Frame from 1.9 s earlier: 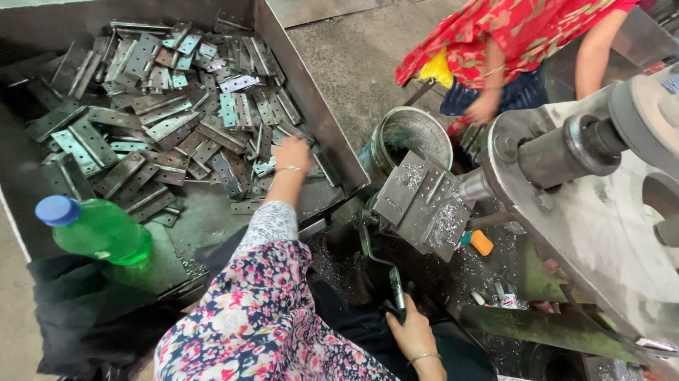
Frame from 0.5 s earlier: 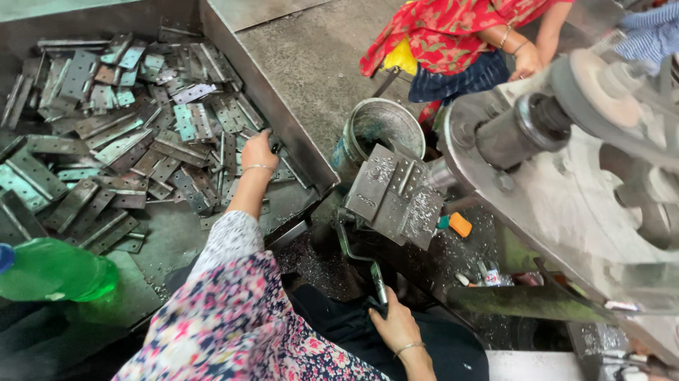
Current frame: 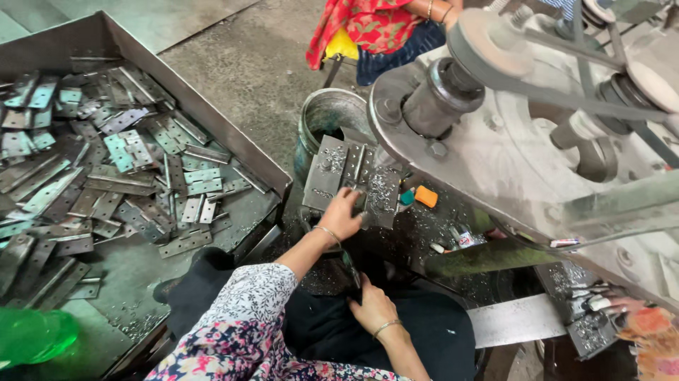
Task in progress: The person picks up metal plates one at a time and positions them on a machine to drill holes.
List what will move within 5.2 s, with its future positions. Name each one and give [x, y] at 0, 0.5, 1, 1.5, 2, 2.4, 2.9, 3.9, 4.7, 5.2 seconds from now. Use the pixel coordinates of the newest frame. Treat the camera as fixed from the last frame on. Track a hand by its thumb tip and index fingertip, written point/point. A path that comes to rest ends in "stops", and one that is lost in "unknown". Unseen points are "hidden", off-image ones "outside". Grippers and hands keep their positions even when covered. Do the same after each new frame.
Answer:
steel hinge plate: [358, 203] [353, 201] [352, 194] [356, 185] [355, 182] [359, 180] [358, 173] [357, 166] [346, 211] [378, 202]
left hand: [365, 212]/[358, 186] [348, 234]/[339, 219] [344, 212]/[341, 204] [345, 210]/[341, 205] [344, 202]/[341, 198] [345, 201]/[341, 196] [346, 193]/[343, 189] [347, 194]/[344, 189] [345, 233]/[345, 220] [358, 200]/[357, 192]
right hand: [350, 300]/[362, 271] [350, 301]/[363, 272] [350, 301]/[362, 275] [351, 304]/[364, 277] [349, 303]/[360, 274] [344, 310]/[355, 285] [342, 308]/[353, 283] [346, 305]/[358, 277] [347, 298]/[357, 274] [395, 220]/[403, 210]

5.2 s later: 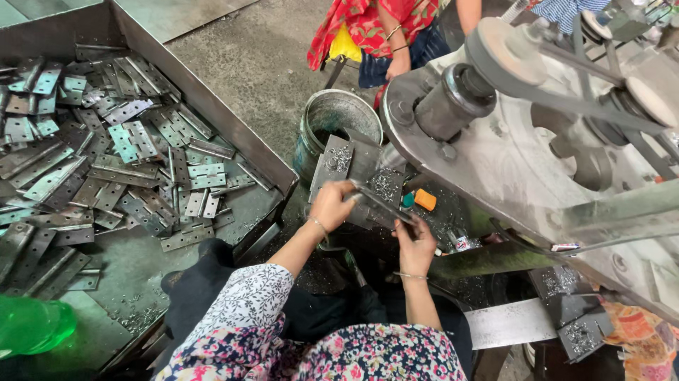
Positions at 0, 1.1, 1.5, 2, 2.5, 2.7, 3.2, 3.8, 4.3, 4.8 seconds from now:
bent metal lever handle: [348, 254] [343, 268] [339, 274] [338, 269] [342, 267] [343, 266] [352, 253] [354, 250] [354, 252] [351, 256]
steel hinge plate: [382, 204] [358, 186] [360, 182] [358, 171] [362, 165] [362, 160] [367, 158] stops
steel hinge plate: [207, 176] [207, 176] [207, 176] [207, 176] [207, 176] [207, 176] [207, 176] [207, 176] [226, 157] [374, 202]
left hand: [362, 201]/[361, 193] [350, 211]/[345, 207] [349, 203]/[345, 199] [348, 193]/[342, 191] [351, 193]/[348, 187] [351, 194]/[349, 187] [245, 168]/[241, 159] [233, 176]/[240, 164] [224, 172]/[249, 161] [349, 229]/[364, 224]
right hand: [398, 222]/[406, 213] [343, 305]/[357, 284] [338, 313]/[353, 288] [333, 312]/[350, 287] [343, 314]/[356, 287] [342, 311]/[358, 286] [358, 298]/[368, 273] [360, 299]/[372, 270] [359, 297]/[368, 271] [355, 297]/[366, 270]

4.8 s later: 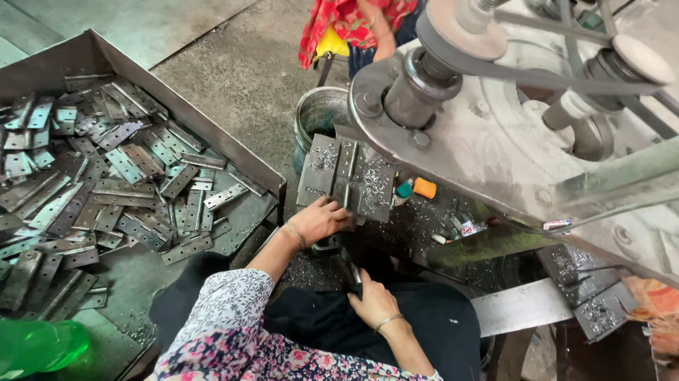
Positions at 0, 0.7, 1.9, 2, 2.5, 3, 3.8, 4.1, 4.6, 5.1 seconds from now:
bent metal lever handle: [345, 254] [339, 258] [338, 255] [335, 260] [337, 261] [336, 260] [334, 264] [338, 259] stops
steel hinge plate: [346, 199] [337, 189] [336, 181] [338, 173] [340, 170] [341, 164] [345, 160] [341, 175] [340, 211] [339, 203]
left hand: [337, 228]/[352, 222] [336, 215]/[334, 204] [335, 201]/[332, 195] [335, 199]/[332, 193] [337, 193]/[334, 188] [336, 200]/[334, 194] [340, 189]/[336, 185] [334, 207]/[333, 199] [329, 239]/[330, 226] [329, 230]/[331, 217]
right hand: [351, 296]/[362, 268] [347, 302]/[359, 274] [348, 300]/[358, 275] [341, 307]/[355, 279] [345, 304]/[353, 278] [341, 306]/[352, 281] [340, 307]/[353, 279] [348, 302]/[358, 274] [348, 299]/[358, 271] [344, 292]/[355, 265]

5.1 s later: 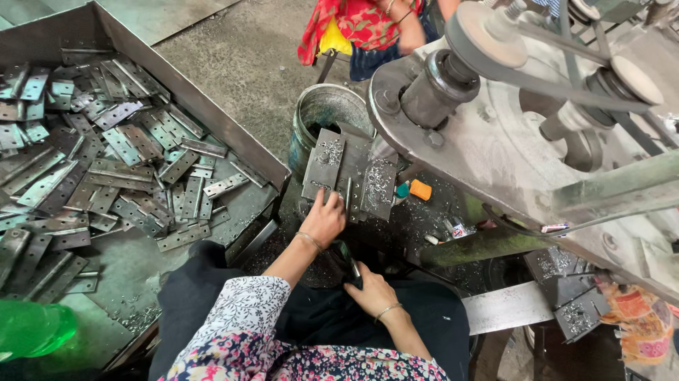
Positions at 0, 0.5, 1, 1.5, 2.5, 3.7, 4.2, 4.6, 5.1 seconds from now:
bent metal lever handle: [343, 249] [345, 243] [345, 243] [341, 259] [337, 262] [347, 245] stops
steel hinge plate: [348, 197] [373, 202] [349, 190] [351, 182] [351, 166] [355, 153] stops
left hand: [334, 224]/[336, 211] [352, 200]/[352, 192] [338, 215]/[336, 207] [339, 205]/[336, 200] [342, 186]/[339, 181] [258, 169]/[247, 157] [238, 187]/[238, 181] [234, 189]/[234, 185] [235, 194]/[232, 184]
right hand: [347, 285]/[357, 259] [381, 223]/[392, 208] [355, 227]/[353, 207] [340, 301]/[354, 276] [335, 305]/[349, 278] [357, 286]/[365, 262] [352, 289]/[362, 262] stops

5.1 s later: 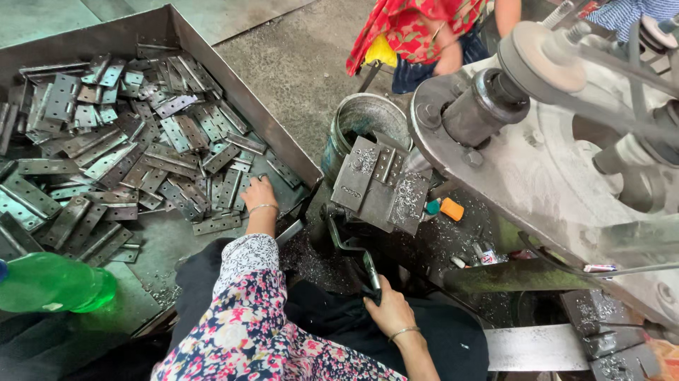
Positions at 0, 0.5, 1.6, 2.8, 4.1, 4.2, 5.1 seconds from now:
steel hinge plate: [258, 179] [285, 145] [373, 192] [377, 184] [383, 169] [382, 168] [372, 207]
left hand: [264, 189]/[262, 178] [287, 157]/[276, 140] [364, 213]/[362, 206] [364, 211]/[364, 203] [369, 198]/[367, 191] [372, 193]/[369, 187] [357, 238]/[355, 229]

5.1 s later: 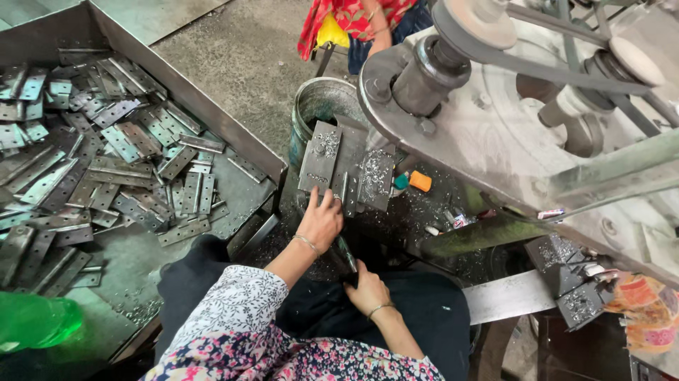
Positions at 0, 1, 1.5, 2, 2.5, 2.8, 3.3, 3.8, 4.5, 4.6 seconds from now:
bent metal lever handle: [341, 243] [343, 243] [341, 243] [341, 249] [340, 248] [339, 256] [341, 252] [343, 257] [349, 236] [349, 237]
steel hinge plate: [345, 192] [348, 192] [347, 176] [347, 174] [348, 169] [350, 167] [351, 155] [359, 151] stops
left hand: [335, 225]/[332, 216] [326, 194]/[330, 177] [338, 197]/[338, 191] [343, 202]/[339, 195] [339, 194]/[336, 192] [339, 188]/[336, 188] [341, 187]/[338, 181] [348, 183]/[346, 174] [219, 182]/[211, 176] [223, 184]/[214, 177]
right hand: [345, 285]/[358, 260] [363, 215]/[364, 202] [348, 278]/[358, 251] [344, 293]/[355, 265] [348, 292]/[358, 268] [340, 299]/[353, 272] [341, 298]/[354, 272] [341, 293]/[355, 268] [354, 279]/[363, 254] [354, 278]/[363, 254]

